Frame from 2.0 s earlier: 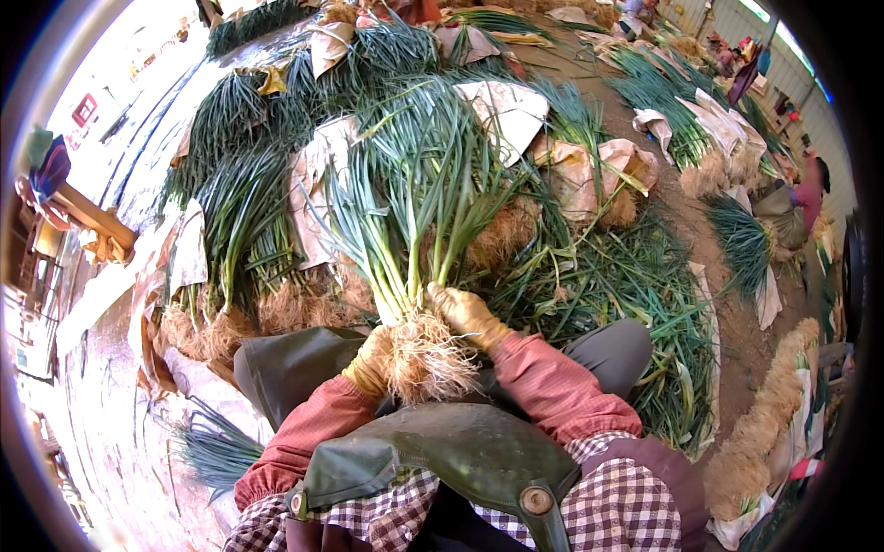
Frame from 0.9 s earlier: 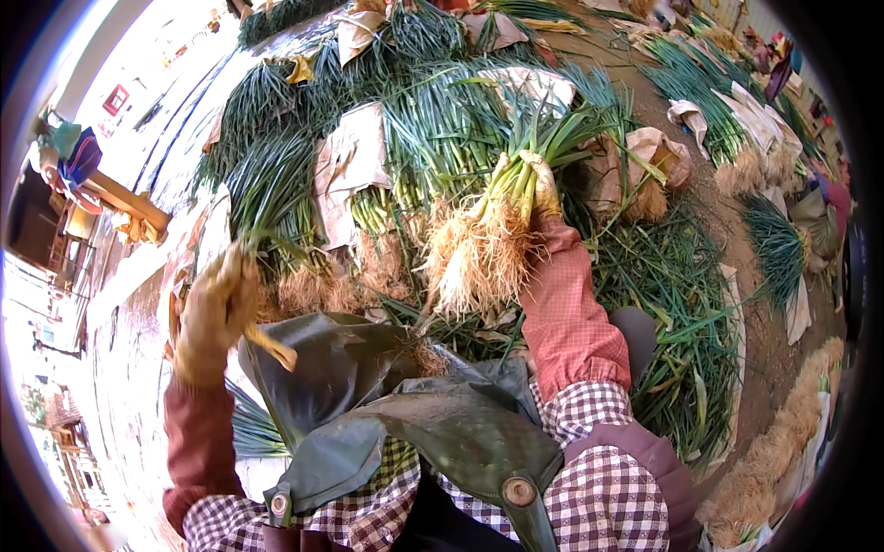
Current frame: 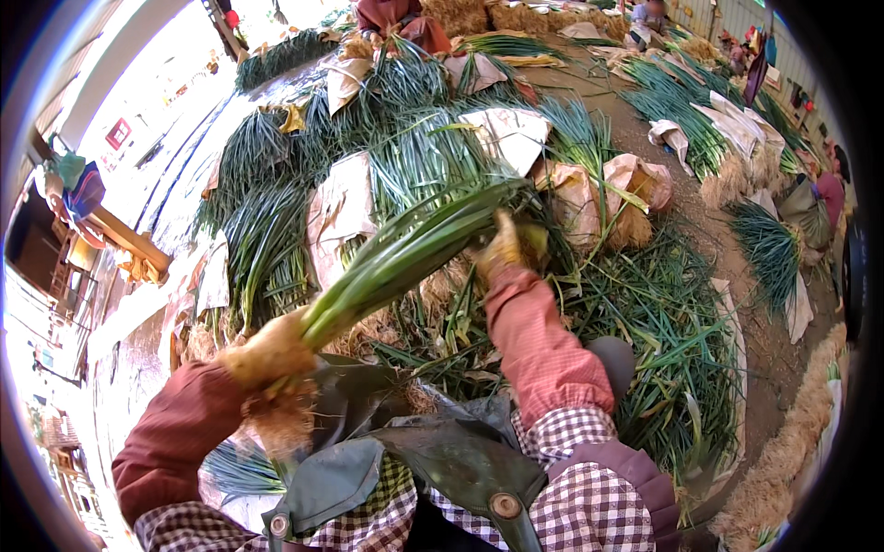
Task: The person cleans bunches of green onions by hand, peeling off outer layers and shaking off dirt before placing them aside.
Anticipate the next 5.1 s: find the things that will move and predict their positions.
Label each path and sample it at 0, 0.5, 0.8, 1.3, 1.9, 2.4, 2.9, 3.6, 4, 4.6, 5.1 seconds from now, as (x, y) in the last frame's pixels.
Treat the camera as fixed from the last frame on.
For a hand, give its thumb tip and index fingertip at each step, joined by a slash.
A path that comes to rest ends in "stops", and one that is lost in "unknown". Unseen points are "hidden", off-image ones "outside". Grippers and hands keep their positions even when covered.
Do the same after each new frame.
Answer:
thick bunch of green onions: (380, 273) (269, 270) (274, 268) (225, 288) (238, 302) (103, 434) (239, 467) (237, 445) stops
left hand: (315, 358)/(329, 320) (191, 375)/(208, 318) (190, 371)/(209, 314) (158, 399)/(166, 352) (189, 357)/(188, 330) (115, 447)/(106, 448) (313, 470)/(305, 484) (269, 457)/(270, 456) (348, 281)/(352, 272) (421, 298)/(414, 287) (390, 300)/(392, 286)
right hand: (500, 207)/(487, 209) (561, 237)/(570, 235) (447, 250)/(463, 232) (574, 247)/(582, 239) (469, 262)/(470, 269) (507, 312)/(510, 324) (477, 343)/(484, 354) (450, 356)/(457, 361) (423, 250)/(438, 228) (421, 266)/(421, 269) (540, 182)/(537, 188)

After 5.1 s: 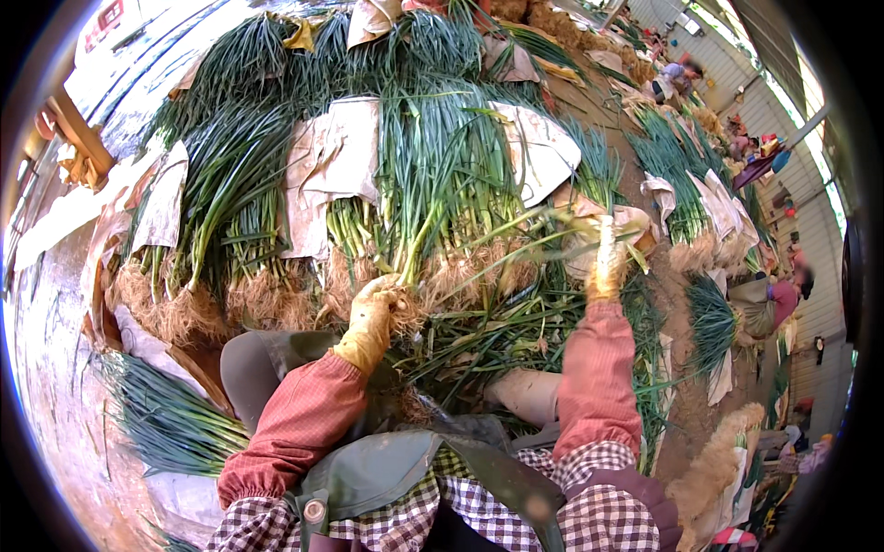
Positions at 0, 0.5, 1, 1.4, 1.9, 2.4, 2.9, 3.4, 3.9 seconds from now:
loose bunch of green onions: (421, 228) (404, 244) (428, 224) (416, 246) (415, 253) (392, 220) (389, 255) (395, 249) (410, 251)
left hand: (397, 293)/(400, 276) (418, 303)/(419, 301) (419, 303)/(426, 300) (400, 304)/(401, 309) (411, 314)/(417, 317) (398, 288)/(399, 293) (414, 324)/(416, 322) (415, 319)/(423, 317) (422, 320)/(426, 317)
right hand: (590, 226)/(583, 229) (405, 275)/(398, 279) (424, 257)/(411, 261) (419, 324)/(415, 325) (412, 343)/(420, 341) (496, 240)/(509, 221) (406, 305)/(411, 320) (626, 242)/(619, 234) (438, 276)/(426, 272)

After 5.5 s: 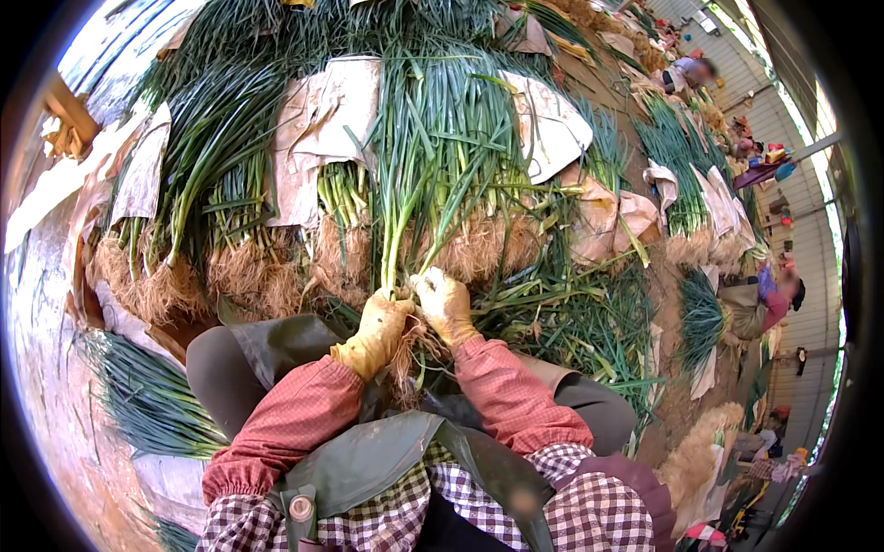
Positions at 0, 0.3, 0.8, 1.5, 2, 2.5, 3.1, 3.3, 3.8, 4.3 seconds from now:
loose bunch of green onions: (403, 221) (414, 219) (395, 216) (395, 221) (375, 205) (368, 213) (386, 219) (391, 219) (392, 217) (394, 205)
left hand: (415, 297)/(413, 293) (417, 290)/(417, 286) (406, 285)/(401, 282) (406, 294)/(414, 286) (403, 272)/(394, 275) (385, 270)/(391, 284) (412, 291)/(407, 288) (413, 302)/(407, 295) (417, 300)/(415, 301) (417, 298)/(414, 290)
right hand: (415, 279)/(419, 282) (467, 227)/(471, 213) (448, 302)/(455, 265) (416, 302)/(401, 290) (471, 207)/(476, 193) (496, 260)/(502, 232) (396, 266)/(398, 273) (407, 250)/(411, 250) (460, 308)/(459, 294) (419, 253)/(422, 262)

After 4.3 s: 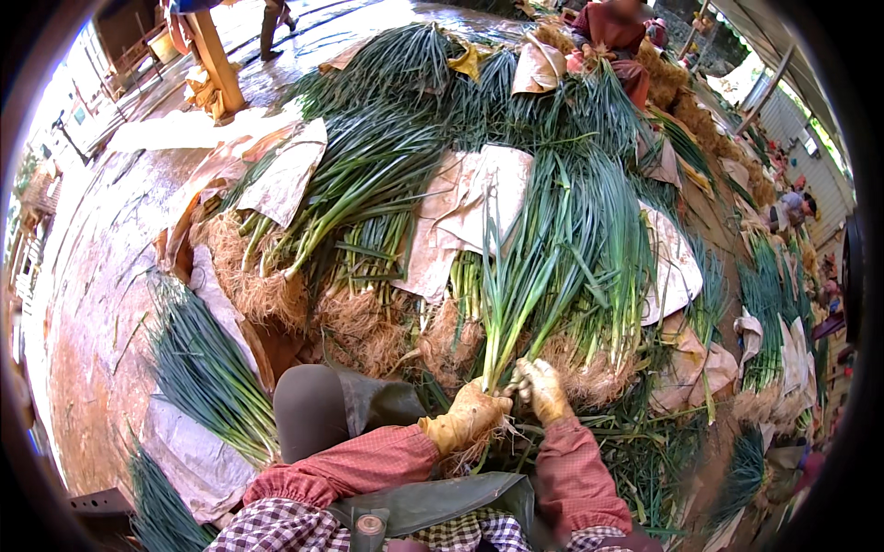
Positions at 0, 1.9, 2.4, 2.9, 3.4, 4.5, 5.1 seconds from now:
loose bunch of green onions: (518, 310) (524, 339) (517, 327) (511, 331) (527, 338) (531, 346) (523, 328)
left hand: (509, 401)/(508, 393) (512, 414)/(512, 407) (500, 395)/(501, 397) (507, 406)/(512, 397) (518, 414)/(516, 409) (515, 419)/(522, 410) (495, 395)/(504, 395)
right hand: (524, 361)/(523, 369) (622, 361)/(632, 361) (521, 385)/(514, 384) (558, 357)/(564, 360) (549, 350)/(548, 360) (603, 390)/(609, 395) (502, 395)/(499, 382)

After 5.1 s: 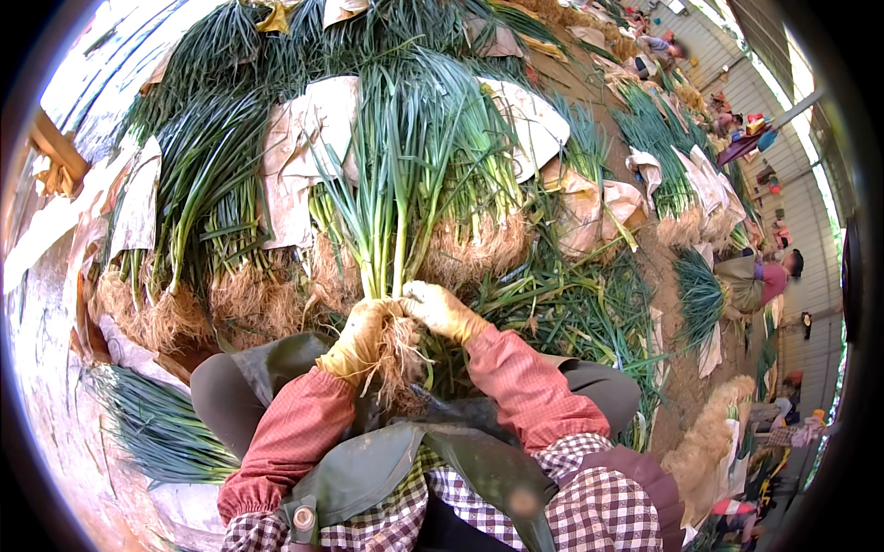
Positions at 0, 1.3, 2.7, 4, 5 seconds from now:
loose bunch of green onions: (387, 232) (403, 225) (358, 209) (385, 229) (378, 243)
left hand: (392, 306)/(401, 302) (406, 309)/(414, 304) (354, 335)/(382, 327) (407, 320)/(412, 310) (410, 310)/(411, 306)
right hand: (399, 303)/(392, 292) (420, 286)/(413, 290) (474, 143)/(476, 144) (469, 225)/(475, 226) (494, 232)/(481, 234)

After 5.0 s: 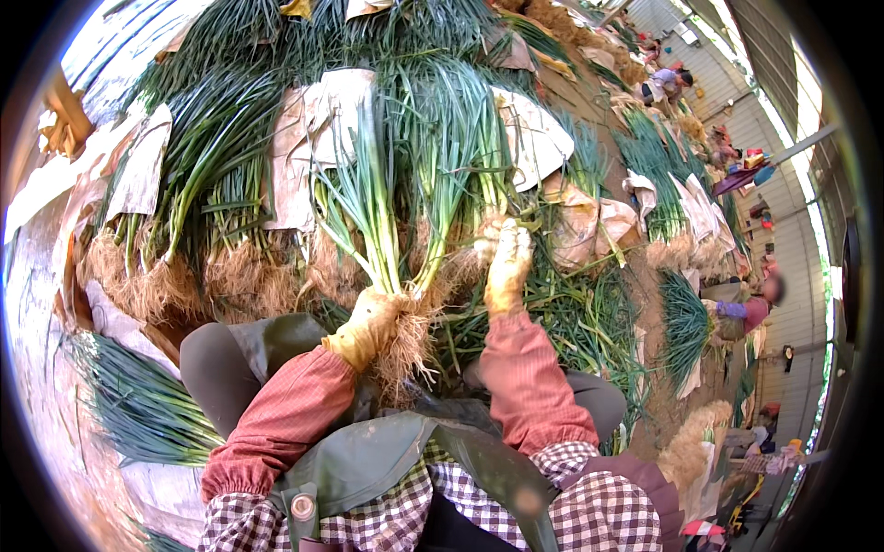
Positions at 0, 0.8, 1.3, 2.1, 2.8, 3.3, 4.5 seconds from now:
loose bunch of green onions: (387, 232) (404, 229) (409, 234) (401, 232) (380, 242) (378, 228) (382, 229)
left hand: (411, 301)/(413, 297) (419, 312)/(420, 308) (430, 319)/(436, 312) (417, 312)/(419, 309) (408, 310)/(409, 306) (406, 299)/(409, 296) (391, 294)/(395, 292)
right hand: (503, 233)/(490, 233) (436, 255)/(435, 257) (431, 282)/(422, 284) (425, 301)/(425, 298) (464, 229)/(475, 214) (412, 282)/(412, 280) (426, 333)/(426, 324)

